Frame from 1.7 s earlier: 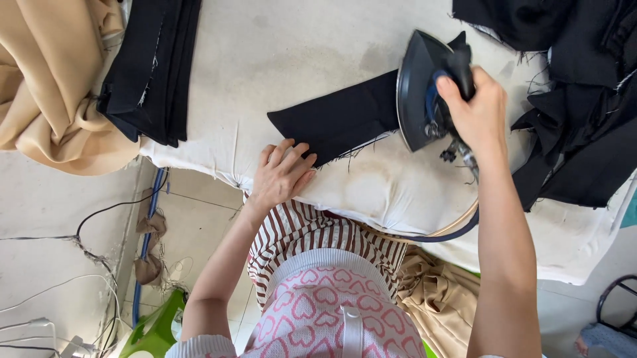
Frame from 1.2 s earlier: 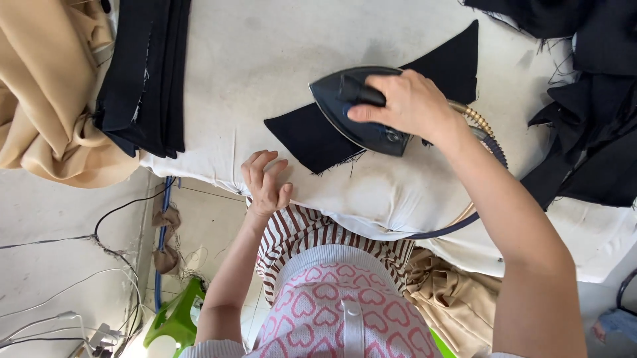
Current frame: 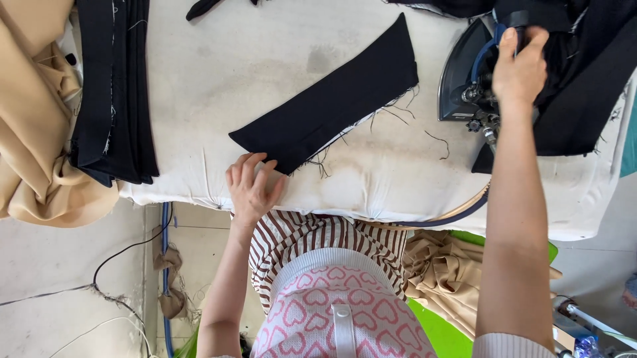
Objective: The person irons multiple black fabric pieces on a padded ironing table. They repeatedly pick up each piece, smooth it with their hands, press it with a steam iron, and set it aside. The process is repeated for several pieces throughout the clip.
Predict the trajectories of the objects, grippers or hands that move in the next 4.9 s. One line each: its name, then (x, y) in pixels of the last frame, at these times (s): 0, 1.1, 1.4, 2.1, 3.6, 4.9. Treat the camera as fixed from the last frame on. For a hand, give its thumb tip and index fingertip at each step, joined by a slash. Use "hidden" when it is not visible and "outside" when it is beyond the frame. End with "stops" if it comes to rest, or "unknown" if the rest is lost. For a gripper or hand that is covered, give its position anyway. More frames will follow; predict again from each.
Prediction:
steam iron: (483, 74) (483, 82) (483, 82) (483, 82) (483, 82) (463, 97)
black fabric strip: (330, 102) (350, 146) (323, 138) (328, 138) (317, 142) (317, 139)
left hand: (282, 172)/(274, 165) (244, 144)/(253, 133) (261, 133)/(260, 113) (285, 157)/(274, 142) (362, 158)/(355, 129) (379, 154)/(377, 117)
right hand: (511, 32)/(526, 33) (419, 110)/(416, 102) (382, 111)/(379, 98) (386, 120)/(389, 127) (397, 145)/(387, 121) (483, 60)/(487, 88)

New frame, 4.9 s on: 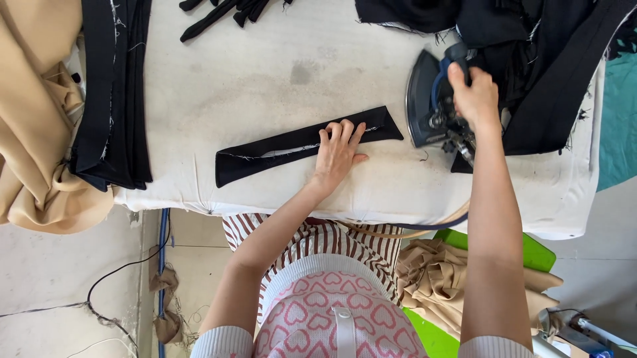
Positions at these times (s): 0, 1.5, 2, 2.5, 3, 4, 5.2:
steam iron: (438, 99) (352, 127) (352, 125) (334, 131) (290, 134) (237, 141) (256, 141)
black fabric strip: (307, 144) (300, 146) (297, 146) (292, 146) (293, 145) (301, 144) (301, 144)
left hand: (366, 156)/(362, 122) (233, 148)/(236, 143) (224, 151)/(227, 159) (211, 156)/(225, 158) (203, 160)/(225, 157) (128, 219)/(125, 211) (150, 221)/(150, 210)
right hand: (452, 65)/(460, 90) (347, 117)/(373, 117) (352, 116)/(374, 117) (331, 132)/(349, 124) (282, 141)/(302, 129) (219, 157)/(247, 138) (242, 150)/(271, 136)

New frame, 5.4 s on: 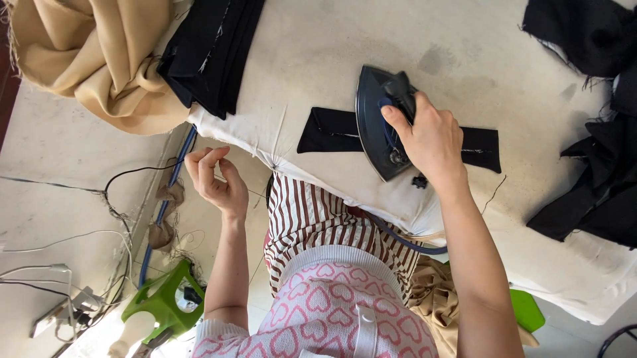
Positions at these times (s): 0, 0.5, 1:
steam iron: (388, 119) (438, 131) (546, 150)
black fabric strip: (398, 139) (398, 139) (415, 144)
left hand: (219, 159)/(227, 149) (269, 160)/(286, 154) (361, 119)/(368, 110)
right hand: (385, 109)/(412, 115) (436, 113)/(459, 123) (586, 120)/(586, 144)

